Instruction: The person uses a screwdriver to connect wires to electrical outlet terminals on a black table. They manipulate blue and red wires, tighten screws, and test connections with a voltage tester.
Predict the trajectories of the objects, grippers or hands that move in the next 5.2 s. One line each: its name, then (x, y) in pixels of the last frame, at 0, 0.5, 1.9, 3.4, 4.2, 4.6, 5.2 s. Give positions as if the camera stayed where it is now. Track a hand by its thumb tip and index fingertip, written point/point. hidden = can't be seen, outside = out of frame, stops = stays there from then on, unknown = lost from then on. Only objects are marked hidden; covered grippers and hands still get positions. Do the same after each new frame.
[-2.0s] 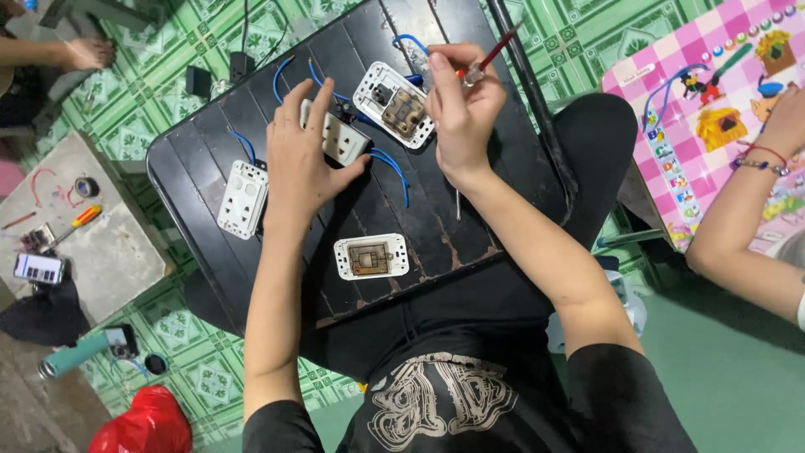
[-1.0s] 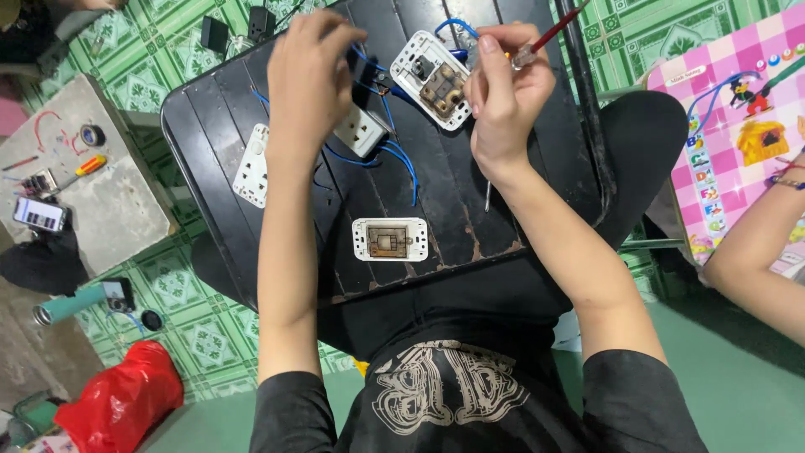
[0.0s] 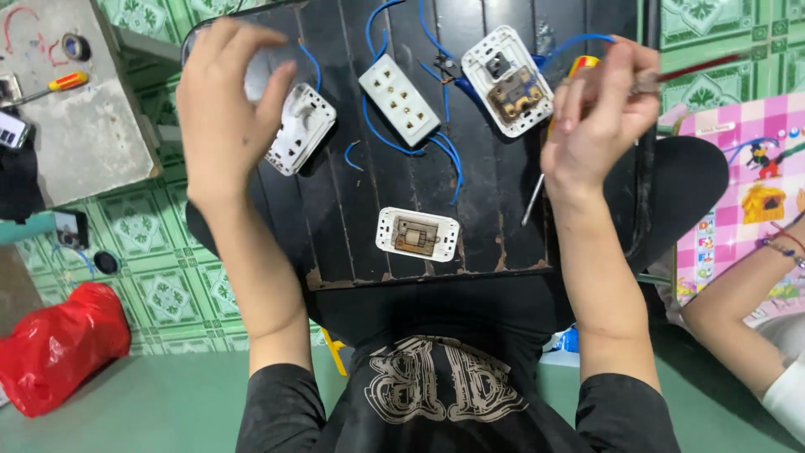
white triple socket block with blue wires: (399, 99) (399, 99) (399, 99) (379, 91) stops
clear and red tester screwdriver: (667, 76) (723, 73) (681, 22) (473, 70) (441, 107) (442, 123) (432, 128)
short blue wire: (579, 39) (631, 70) (602, 12) hidden (496, 75) stops
open white outlet plate with black and brown inserts: (508, 81) (508, 81) (485, 144) (476, 149) stops
left hand: (293, 68)/(286, 52) (406, 251)/(397, 205) (497, 194)/(503, 105) (367, 106)/(342, 59) (377, 105)/(363, 62) (378, 109)/(362, 67) (377, 113)/(362, 72)
right hand: (622, 53)/(607, 61) (691, 47)/(669, 72) outside/(641, 26) (470, 86)/(494, 71) (434, 122)/(454, 109) (428, 127)/(449, 127) (419, 134)/(434, 135)

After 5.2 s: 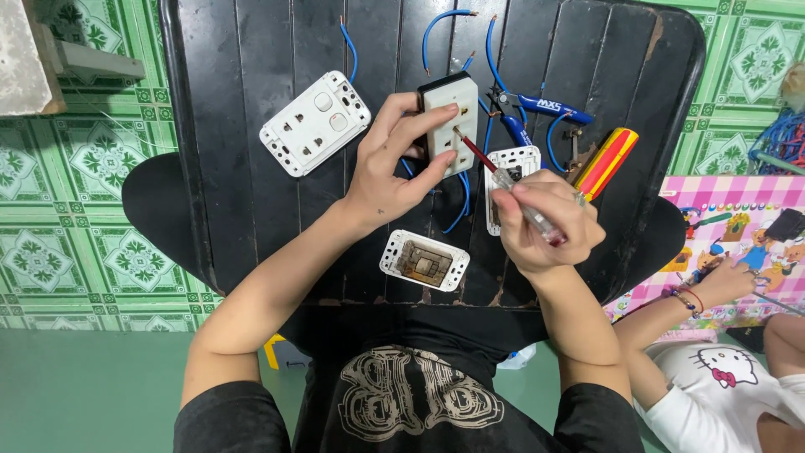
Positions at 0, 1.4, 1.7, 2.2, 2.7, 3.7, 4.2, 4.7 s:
white triple socket block with blue wires: (450, 123) (445, 142) stops
clear and red tester screwdriver: (513, 186) (515, 182) (511, 170) (516, 186) (511, 182) (505, 187) (500, 196) (505, 182)
left hand: (445, 149)/(452, 107) (441, 161)/(456, 144) (439, 159)/(453, 130) (442, 156)/(431, 89) (445, 157)/(434, 91) (442, 156)/(434, 95) (442, 156)/(436, 98) (442, 155)/(452, 116)
right hand: (496, 189)/(512, 194) (499, 181)/(522, 170) (494, 176)/(551, 166) (536, 207)/(605, 169) (532, 208)/(556, 209) (521, 216)/(534, 222) (517, 227)/(524, 232) (526, 211)/(528, 222)

